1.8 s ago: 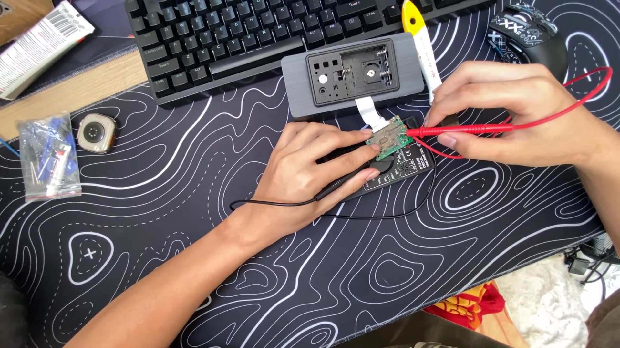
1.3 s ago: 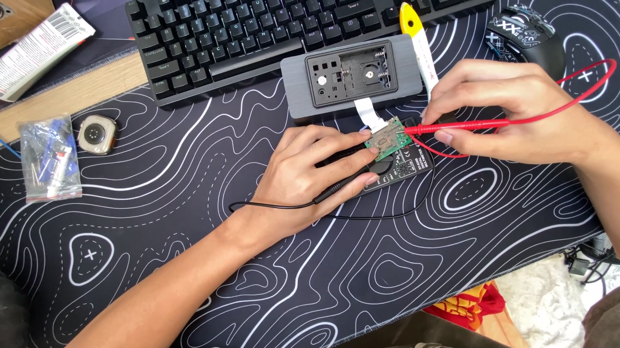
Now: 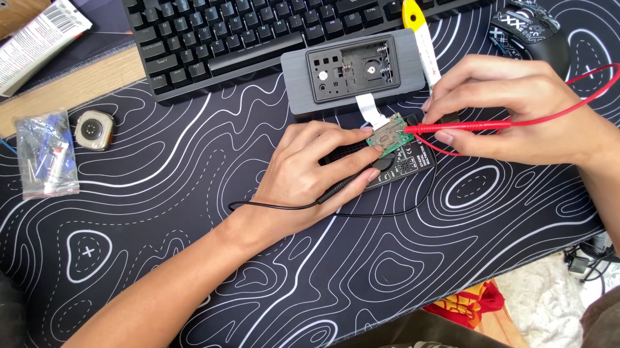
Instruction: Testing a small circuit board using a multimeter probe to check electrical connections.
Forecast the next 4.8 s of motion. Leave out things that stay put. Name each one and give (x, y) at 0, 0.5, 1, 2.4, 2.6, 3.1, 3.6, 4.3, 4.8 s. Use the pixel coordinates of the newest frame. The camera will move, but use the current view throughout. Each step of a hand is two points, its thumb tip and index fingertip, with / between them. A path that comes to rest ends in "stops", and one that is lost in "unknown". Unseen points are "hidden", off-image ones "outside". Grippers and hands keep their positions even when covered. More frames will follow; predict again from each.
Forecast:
right hand: (440, 133)/(427, 120) (438, 137)/(427, 122) (438, 134)/(428, 121) (435, 135)/(427, 121) (434, 134)/(427, 122) (438, 141)/(430, 128) (436, 146)/(429, 133) (436, 141)/(429, 128) (437, 137)/(430, 123)

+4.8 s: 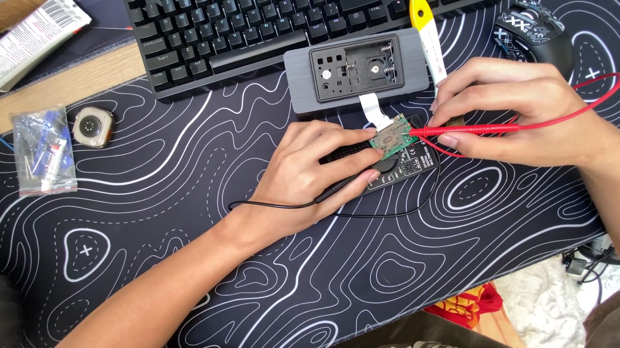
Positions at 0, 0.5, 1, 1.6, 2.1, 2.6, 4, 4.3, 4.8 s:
red multimeter probe: (462, 130) (462, 129) (456, 131) (458, 126) (490, 40) hidden outside (537, 8) (528, 6)
black patterned computer mouse: (534, 38) (534, 38) (534, 38) (534, 38) (534, 38) (534, 38) (535, 44) (526, 52) (517, 51)
right hand: (441, 138)/(433, 123) (441, 137)/(433, 123) (435, 143)/(426, 127) (440, 134)/(429, 122) (505, 47)/(463, 23) outside (512, 46)/outside (497, 51)/(506, 12) (489, 53)/(498, 16)

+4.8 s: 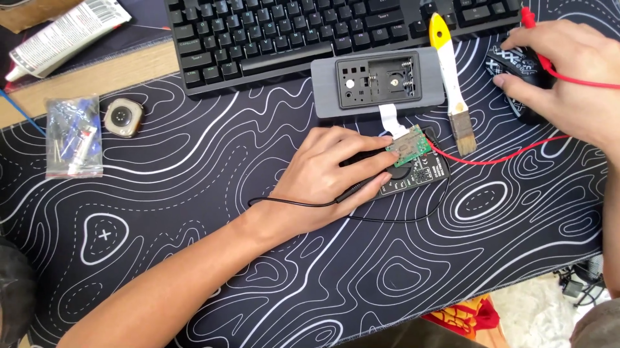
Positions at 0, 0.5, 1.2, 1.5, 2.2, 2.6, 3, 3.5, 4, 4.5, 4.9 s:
red multimeter probe: (535, 39) (562, 31) (554, 33) (562, 32) (558, 36) (562, 33) (561, 36) (455, 151) (445, 161) (452, 148) (459, 137)
small green circuit board: (408, 146) (408, 144) (409, 145) (408, 145) (408, 149) (409, 148) (410, 149) (407, 151) (398, 153) stops
black multimeter: (404, 171) (404, 171) (404, 171) (404, 171) (404, 171) (404, 171) (404, 171) (404, 171) (391, 177) stops
black patterned computer mouse: (523, 78) (535, 69) stops
right hand: (497, 78)/(506, 46) (511, 71)/(538, 40) (509, 73)/(521, 31) (511, 74)/(533, 33) (511, 74)/(528, 34) (511, 73)/(534, 33) (510, 67)/(529, 28) (441, 162)/(432, 144) (424, 168)/(419, 155) (431, 150)/(424, 145) (440, 137)/(433, 135)

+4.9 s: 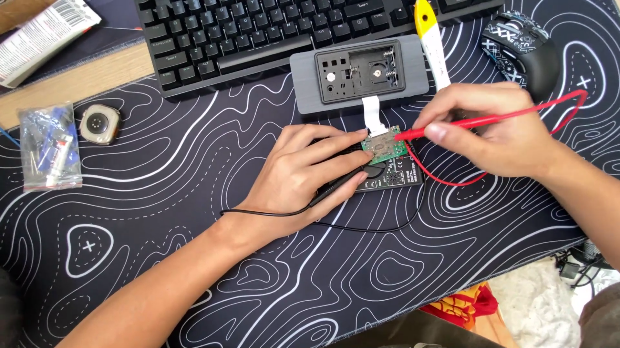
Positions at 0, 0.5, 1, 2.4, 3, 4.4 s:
right hand: (427, 127)/(420, 125) (427, 125)/(421, 119) (427, 128)/(421, 124) (422, 132)/(419, 129) (422, 135)/(421, 132) (408, 146)/(401, 133)

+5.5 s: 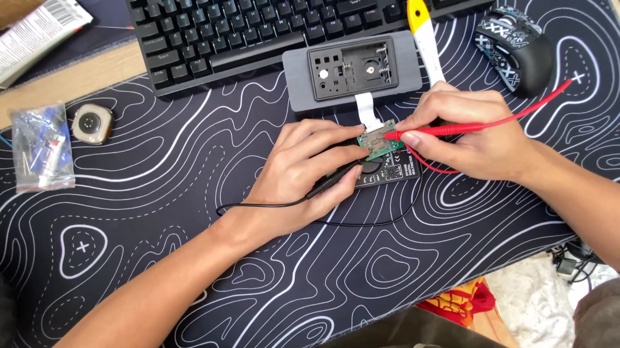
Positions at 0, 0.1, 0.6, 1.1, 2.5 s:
red multimeter probe: (433, 131) (436, 129) (432, 130) (427, 132) (443, 124)
right hand: (404, 142)/(404, 130) (406, 140)/(410, 130) (403, 140)/(398, 126) (399, 143)/(392, 127) (411, 135)/(408, 125)

